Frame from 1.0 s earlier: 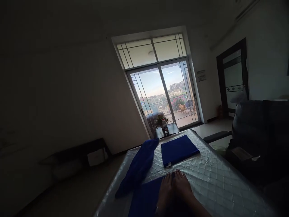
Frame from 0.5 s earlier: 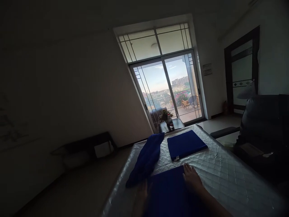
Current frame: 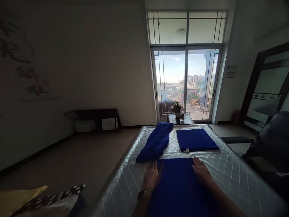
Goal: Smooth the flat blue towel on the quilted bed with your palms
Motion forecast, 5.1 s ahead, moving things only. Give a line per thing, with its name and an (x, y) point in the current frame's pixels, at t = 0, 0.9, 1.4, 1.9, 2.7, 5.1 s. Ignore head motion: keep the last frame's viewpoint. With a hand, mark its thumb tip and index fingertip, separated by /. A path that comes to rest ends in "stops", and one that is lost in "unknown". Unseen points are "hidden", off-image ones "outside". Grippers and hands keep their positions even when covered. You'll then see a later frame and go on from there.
left hand: (163, 166)/(155, 161) (166, 169)/(164, 161) (199, 194)/(194, 177) (159, 193)/(157, 180) (160, 194)/(157, 182) (177, 207)/(172, 188)
right hand: (194, 166)/(193, 159) (196, 175)/(196, 166) stops

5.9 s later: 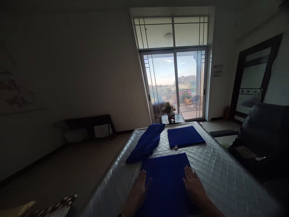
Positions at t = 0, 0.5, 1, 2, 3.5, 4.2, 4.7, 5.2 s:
left hand: (150, 179)/(147, 171) (150, 179)/(144, 172) (150, 180)/(144, 172) (184, 162)/(181, 155) (152, 164)/(146, 160) (152, 164)/(146, 160) (152, 165)/(146, 160) (180, 166)/(178, 159)
right hand: (184, 179)/(185, 169) (182, 172)/(182, 164) (179, 162)/(181, 155) (181, 163)/(181, 155) (180, 161)/(181, 154) (179, 166)/(182, 159) (180, 167)/(182, 159) (181, 168)/(182, 159)

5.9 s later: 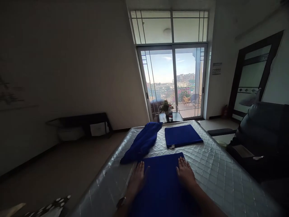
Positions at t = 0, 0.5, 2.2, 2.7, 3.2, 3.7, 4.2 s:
right hand: (177, 167)/(179, 159) (176, 167)/(178, 158) (177, 162)/(178, 154) (177, 162)/(178, 154) (176, 161)/(178, 154) (176, 162)/(178, 154) (176, 168)/(178, 160)

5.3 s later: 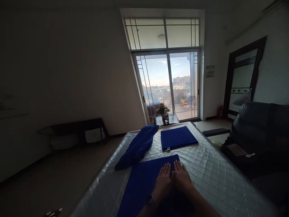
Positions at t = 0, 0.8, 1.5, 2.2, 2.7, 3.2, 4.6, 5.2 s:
left hand: (175, 173)/(172, 164) (140, 182)/(135, 174) (139, 182)/(135, 174) (178, 186)/(177, 174) (133, 199)/(136, 187) unknown

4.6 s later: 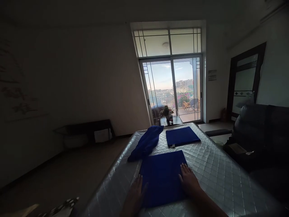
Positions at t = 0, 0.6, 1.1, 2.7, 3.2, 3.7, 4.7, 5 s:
right hand: (179, 175)/(181, 166) (179, 175)/(180, 166) (182, 190)/(182, 178) (189, 197)/(183, 184) (176, 177)/(178, 166) (176, 179)/(180, 167) (177, 177)/(180, 166) (177, 172)/(179, 163)

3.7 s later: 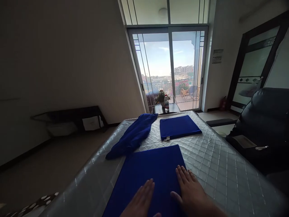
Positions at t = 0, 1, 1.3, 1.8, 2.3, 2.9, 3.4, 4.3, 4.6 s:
right hand: (170, 192)/(175, 171) (171, 188)/(176, 169) (171, 180)/(174, 165) (167, 164)/(173, 153) (170, 163)/(174, 152) (172, 164)/(173, 153) (171, 163)/(174, 153) (169, 154)/(173, 146) (170, 154)/(173, 146)

